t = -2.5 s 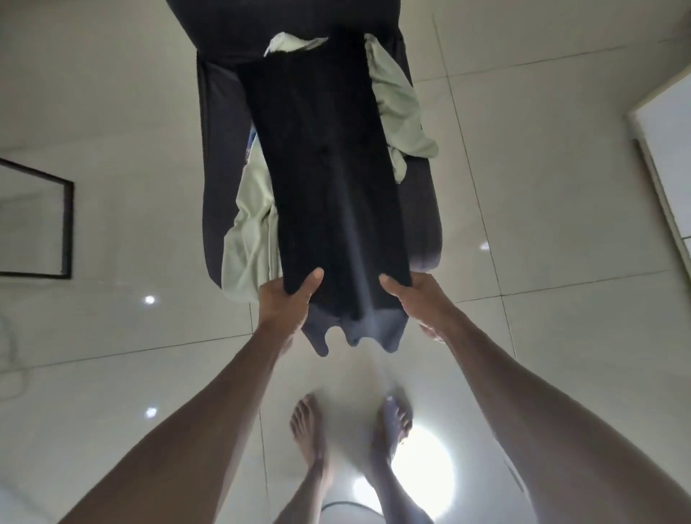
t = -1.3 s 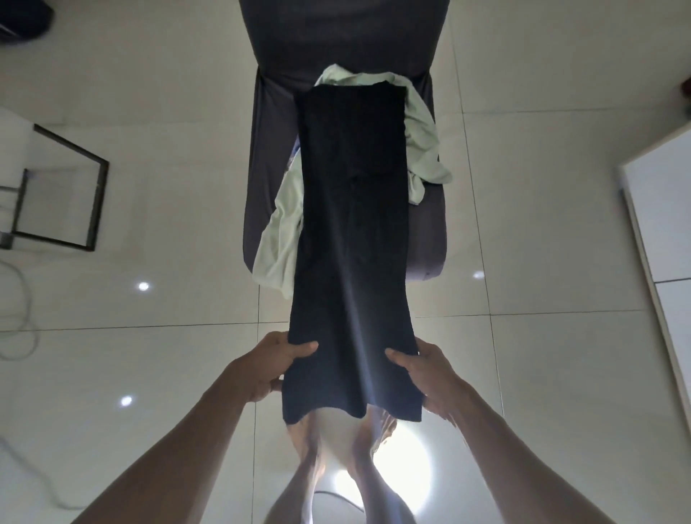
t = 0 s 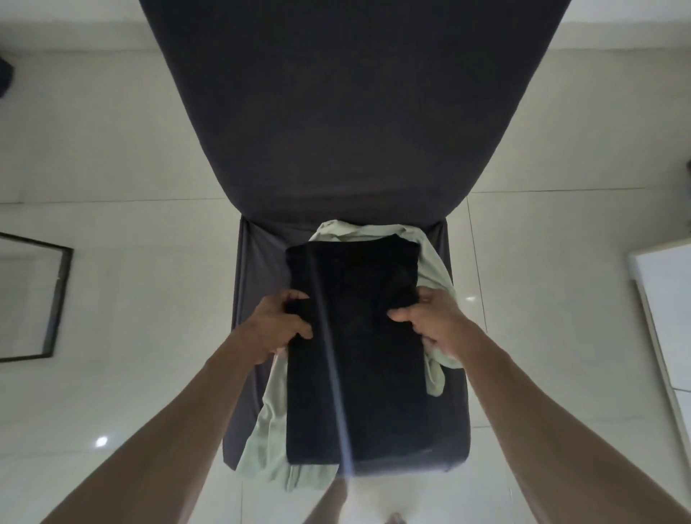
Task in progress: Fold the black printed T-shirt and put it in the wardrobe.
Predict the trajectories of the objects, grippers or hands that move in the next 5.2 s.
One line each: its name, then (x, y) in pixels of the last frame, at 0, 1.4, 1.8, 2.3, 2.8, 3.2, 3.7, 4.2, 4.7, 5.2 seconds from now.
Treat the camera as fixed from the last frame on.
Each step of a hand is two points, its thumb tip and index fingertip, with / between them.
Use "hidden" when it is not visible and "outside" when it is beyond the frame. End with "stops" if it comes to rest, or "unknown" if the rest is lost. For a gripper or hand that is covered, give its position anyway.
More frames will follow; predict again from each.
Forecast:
black printed T-shirt: (356, 351) (354, 347) (356, 347) (356, 344) (360, 358) (360, 362) (367, 378) (346, 337) (306, 406) (314, 394)
left hand: (308, 337)/(312, 309) (303, 268)/(301, 269) (304, 253)/(300, 264) (313, 354)/(289, 357) (309, 434)/(290, 432) (310, 439)/(296, 464) (366, 407)/(341, 417) (356, 373)/(350, 359) (277, 384)/(287, 383) (220, 375)/(222, 368)
right hand: (390, 317)/(395, 306) (407, 259)/(410, 273) (409, 255)/(410, 253) (410, 339)/(423, 344) (421, 433)/(440, 456) (420, 449)/(436, 452) (406, 438)/(411, 435) (363, 467)/(355, 460) (381, 395)/(348, 438) (353, 357)/(376, 350)

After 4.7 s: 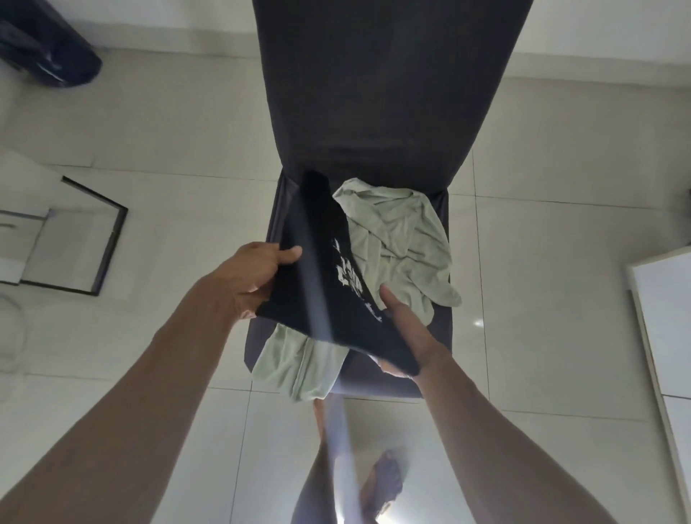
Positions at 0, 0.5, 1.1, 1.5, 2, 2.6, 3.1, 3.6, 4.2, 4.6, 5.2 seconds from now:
black printed T-shirt: (322, 283) (329, 274) (363, 291) (360, 305) (361, 301) (518, 372) outside hidden hidden hidden outside
left hand: (304, 255)/(310, 263) (263, 250)/(262, 254) (299, 287)/(296, 303) (315, 283)/(301, 309) (308, 278)/(302, 292) (447, 257)/(441, 287) outside unknown
right hand: (378, 291)/(350, 315) (361, 236)/(378, 247) (398, 303)/(402, 306) (403, 289)/(401, 309) (392, 289)/(395, 289) (625, 328)/(610, 285) unknown

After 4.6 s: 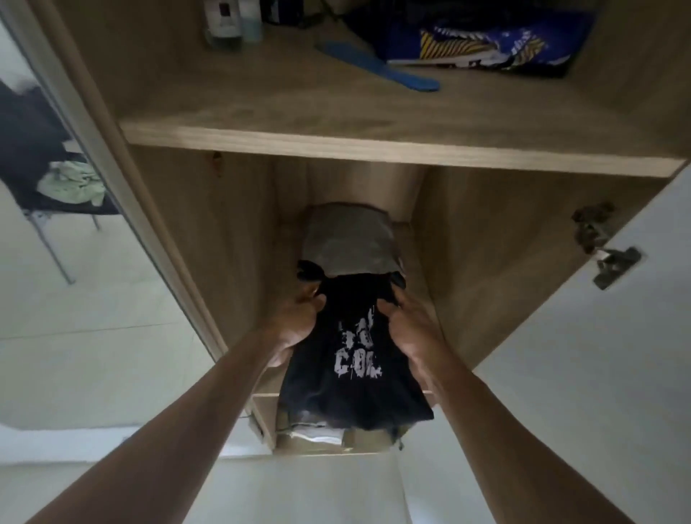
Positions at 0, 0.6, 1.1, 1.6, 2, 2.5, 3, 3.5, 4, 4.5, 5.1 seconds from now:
black printed T-shirt: (354, 351) (348, 278) (344, 289) (338, 315) (337, 322) (336, 321) (341, 320) (349, 317) (344, 318) (344, 320) (356, 314)
left hand: (324, 296)/(333, 286) (337, 251)/(339, 239) (332, 271)/(327, 283) (308, 317)/(301, 331) (310, 299)/(298, 315) (312, 266)/(309, 267) (317, 296)/(300, 308) (313, 332)/(301, 339) (330, 338)/(326, 326) (311, 342)/(307, 332) (73, 502)/(79, 513)
right hand: (379, 302)/(378, 282) (371, 254)/(370, 238) (376, 277)/(377, 276) (377, 319)/(380, 328) (373, 296)/(384, 308) (370, 269)/(377, 261) (378, 292)/(392, 292) (384, 325)/(395, 321) (371, 354)/(370, 327) (373, 353)/(374, 324) (162, 490)/(160, 476)

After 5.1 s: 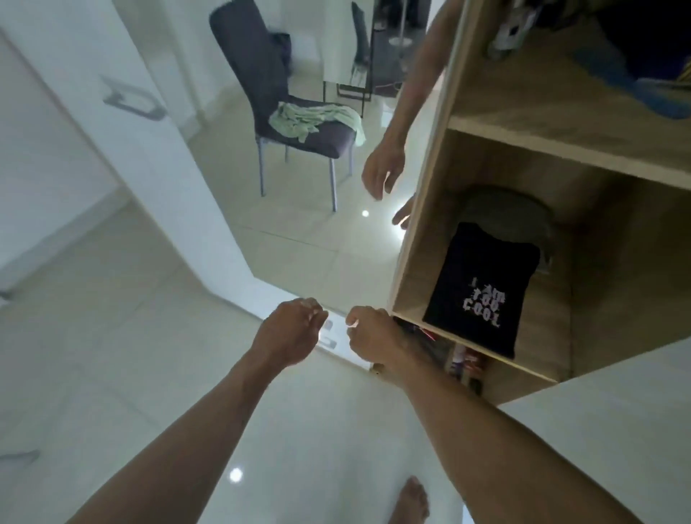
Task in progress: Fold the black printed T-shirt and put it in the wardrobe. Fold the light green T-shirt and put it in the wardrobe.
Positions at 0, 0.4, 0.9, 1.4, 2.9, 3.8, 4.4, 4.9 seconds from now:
left hand: (322, 311)/(318, 319) outside outside outside outside unknown
right hand: (354, 330)/(349, 324) (41, 382)/(40, 378) outside outside outside unknown

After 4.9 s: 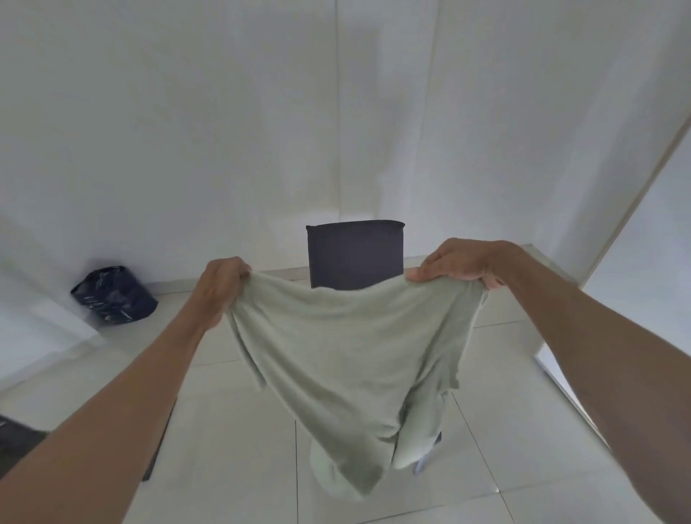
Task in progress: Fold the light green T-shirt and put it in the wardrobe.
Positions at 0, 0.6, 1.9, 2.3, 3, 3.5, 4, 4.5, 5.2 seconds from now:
light green T-shirt: (356, 362) (375, 355) (403, 425) (413, 447) (372, 370) (367, 369) (368, 383) (373, 389) (366, 387)
left hand: (248, 269)/(248, 277) (286, 283)/(274, 290) (286, 380)/(289, 380) (307, 434)/(312, 435) (306, 340)/(304, 343) (311, 329)/(306, 330) (339, 372)/(332, 363) (334, 421)/(326, 405) (314, 397)/(304, 403)
right hand: (410, 280)/(418, 287) (438, 282)/(444, 286) (475, 392)/(503, 393) (480, 412)/(490, 423) (413, 324)/(415, 330) (404, 314)/(403, 317) (388, 371)/(391, 356) (421, 410)/(417, 392) (353, 426)/(358, 419)

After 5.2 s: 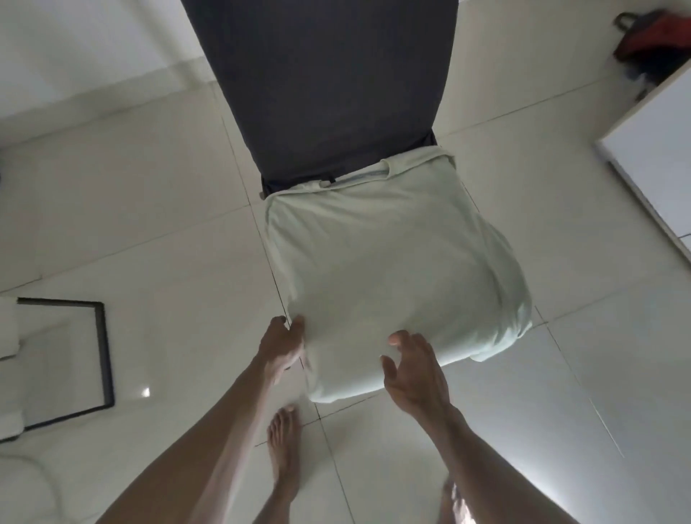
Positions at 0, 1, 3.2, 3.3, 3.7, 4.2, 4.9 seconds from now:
light green T-shirt: (389, 270) (380, 276) (396, 278) (400, 274) (405, 257) (403, 251) (399, 254)
left hand: (298, 313)/(284, 318) (315, 333)/(313, 334) unknown
right hand: (385, 356)/(390, 338) (290, 388)/(322, 373) (414, 368)/(400, 389) (449, 361)/(442, 368) (399, 325)/(416, 324) (428, 302)/(440, 301) (429, 309)/(437, 317)

